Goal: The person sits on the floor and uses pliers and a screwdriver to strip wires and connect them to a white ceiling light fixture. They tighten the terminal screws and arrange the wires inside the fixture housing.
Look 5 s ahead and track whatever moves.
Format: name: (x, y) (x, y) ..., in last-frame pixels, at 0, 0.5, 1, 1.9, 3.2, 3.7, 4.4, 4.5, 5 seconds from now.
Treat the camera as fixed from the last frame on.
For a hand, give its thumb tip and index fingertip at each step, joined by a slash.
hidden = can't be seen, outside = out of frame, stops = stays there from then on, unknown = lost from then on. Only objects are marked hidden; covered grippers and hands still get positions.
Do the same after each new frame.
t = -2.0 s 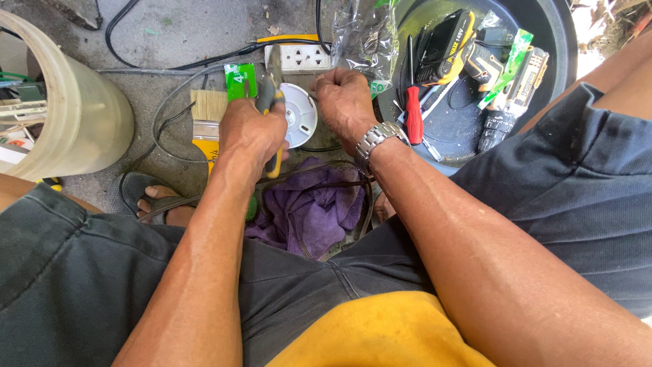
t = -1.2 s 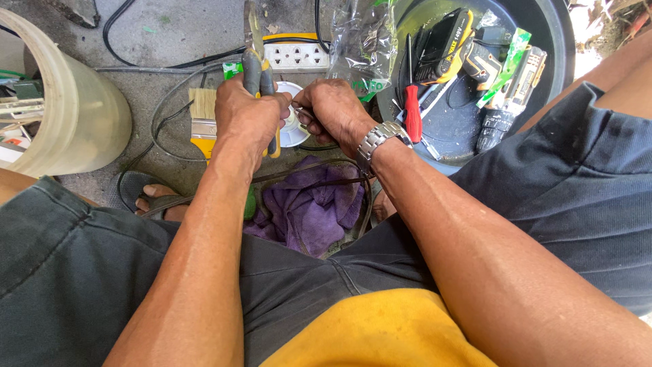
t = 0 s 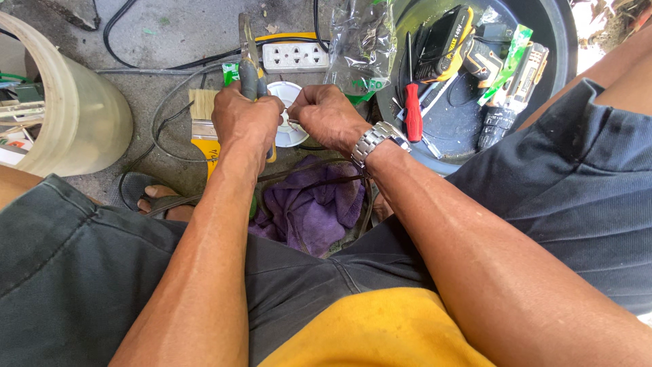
yellow and grey pliers: (252, 75) (229, 81) (257, 77) (258, 78) (177, 123) (180, 135) stops
white round light fixture: (287, 115) (287, 115) (287, 115) (287, 115) (287, 115) (287, 115) (248, 95) (242, 84) (267, 83)
brown electrical cord: (292, 120) (300, 122) (294, 116) (297, 111) (293, 124) (296, 126) (298, 123) (288, 137) (288, 137)
left hand: (272, 105)/(264, 97) (254, 99)/(249, 94) (282, 104)/(274, 98) (283, 112)/(276, 105) (207, 135)/(154, 140) (236, 118)/(227, 118) (223, 98)/(222, 87) (216, 90)/(220, 79) (226, 59)/(247, 63)
right hand: (292, 112)/(297, 119) (302, 107)/(304, 111) (295, 110)/(298, 115) (315, 82)/(319, 88) (314, 108)/(321, 112) (318, 105)/(323, 108) (324, 90)/(330, 76) (325, 93)/(320, 77) (297, 61)/(291, 101)

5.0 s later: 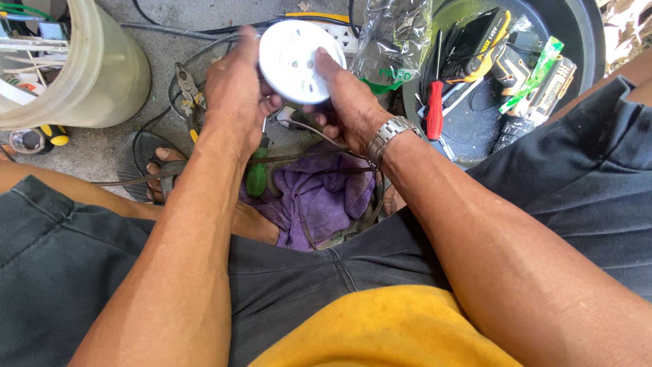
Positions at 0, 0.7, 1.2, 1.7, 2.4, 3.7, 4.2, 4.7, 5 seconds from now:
white round light fixture: (301, 62) (321, 47) (340, 33) (331, 34) (406, 9) (369, 23) (298, 79) (299, 87) (301, 89)
red-handled screwdriver: (436, 95) (436, 95) (436, 95) (436, 95) hidden (344, 90) (209, 109) (236, 119) (246, 127)
brown electrical cord: (311, 128) (315, 135) (327, 106) (335, 92) (320, 147) stops
left hand: (251, 39)/(270, 45) (298, 87)/(304, 95) (229, 108)/(237, 109) (281, 112)/(284, 117) (415, 111)/(418, 82) (312, 83)/(327, 79) (207, 103)/(192, 128) (236, 120)/(219, 131) (237, 138)/(235, 131)
right hand: (321, 48)/(310, 89) (339, 62)/(305, 86) (372, 35)/(341, 68) (354, 13)/(338, 42) (401, 6)/(424, 22) (404, 2)/(382, 25) (321, 71)/(324, 75) (318, 77)/(315, 79) (322, 87)/(316, 75)

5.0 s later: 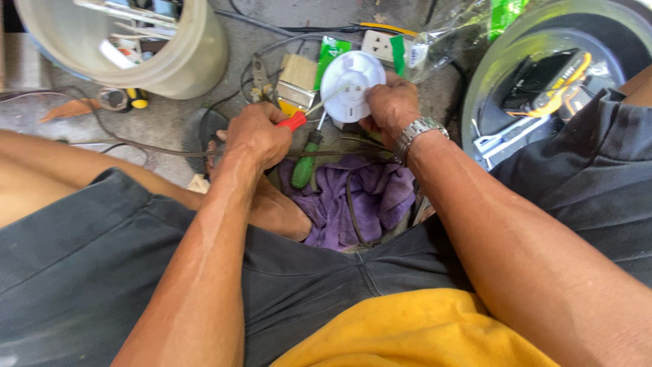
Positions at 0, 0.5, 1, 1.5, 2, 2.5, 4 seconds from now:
white round light fixture: (352, 88) (343, 98) (350, 88) (352, 95) (348, 97) (346, 97) (336, 96)
red-handled screwdriver: (297, 119) (291, 118) (297, 105) (302, 125) (304, 125) (304, 124) (294, 116)
left hand: (286, 129)/(284, 122) (292, 137)/(287, 128) (291, 111)/(285, 115) (300, 139)/(283, 126) (304, 138)/(286, 125) (304, 139)/(287, 125) (296, 118)/(279, 128)
right hand: (369, 87)/(364, 75) (363, 99)/(361, 94) (369, 92)/(368, 88) (366, 100)/(371, 88) (361, 99)/(366, 91) (361, 101)/(365, 90) (353, 104)/(354, 88)

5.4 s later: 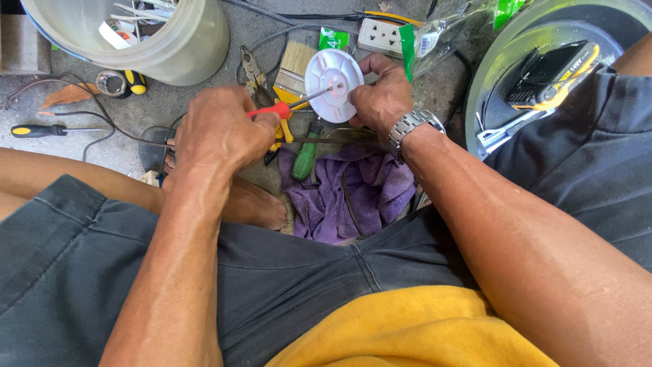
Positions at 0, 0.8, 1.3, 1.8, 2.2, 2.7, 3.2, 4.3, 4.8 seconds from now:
left hand: (271, 121)/(250, 124) (298, 121)/(246, 113) (292, 121)/(245, 112) (284, 134)/(251, 122) (293, 120)/(252, 121) (288, 127)/(259, 129) (281, 116)/(257, 119) (283, 128)/(266, 102) (289, 107)/(267, 120)

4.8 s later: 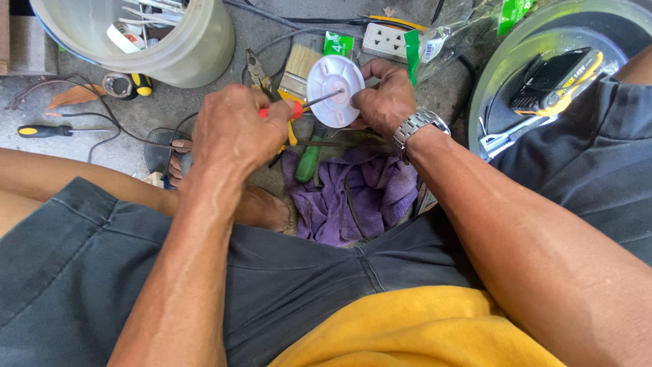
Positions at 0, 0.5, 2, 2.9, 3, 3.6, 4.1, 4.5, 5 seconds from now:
red-handled screwdriver: (294, 108) (287, 111) (289, 112) (288, 111) (290, 109) (288, 110) (290, 111) (288, 111) (279, 99)
left hand: (291, 109)/(269, 122) (279, 102)/(259, 114) (281, 97)/(262, 124) (275, 101)/(261, 138) (291, 105)/(264, 120) (292, 132)/(256, 113) (279, 100)/(262, 124) (275, 97)/(261, 124) (263, 88)/(254, 119)

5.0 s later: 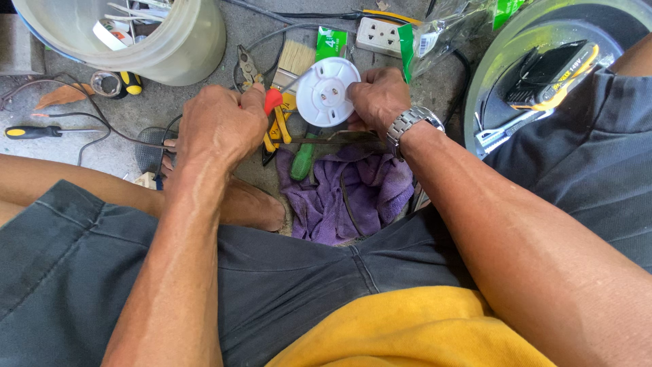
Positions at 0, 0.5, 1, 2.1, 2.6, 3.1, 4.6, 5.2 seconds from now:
white round light fixture: (328, 92) (325, 98) (324, 93) (333, 27) (342, 22) (339, 18) (333, 14) (346, 13)
red-handled screwdriver: (275, 98) (271, 94) (275, 97) hidden hidden hidden (296, 128) (296, 128)
brown electrical cord: (351, 136) (351, 136) (351, 136) (338, 116) (329, 99) (325, 99) (314, 90) (311, 84)
left hand: (259, 86)/(251, 118) (271, 100)/(257, 113) (285, 120)/(251, 100) (328, 78)/(324, 76) (310, 81)/(301, 81) (292, 79)/(294, 81) (296, 58)/(302, 52) (272, 52)/(275, 49)
right hand: (353, 89)/(349, 89) (351, 88)/(357, 99) (350, 84)/(352, 97) (353, 48)/(340, 59) (354, 41)/(340, 55) (353, 37)/(339, 54) (340, 32)/(331, 46) (343, 27)/(337, 25)

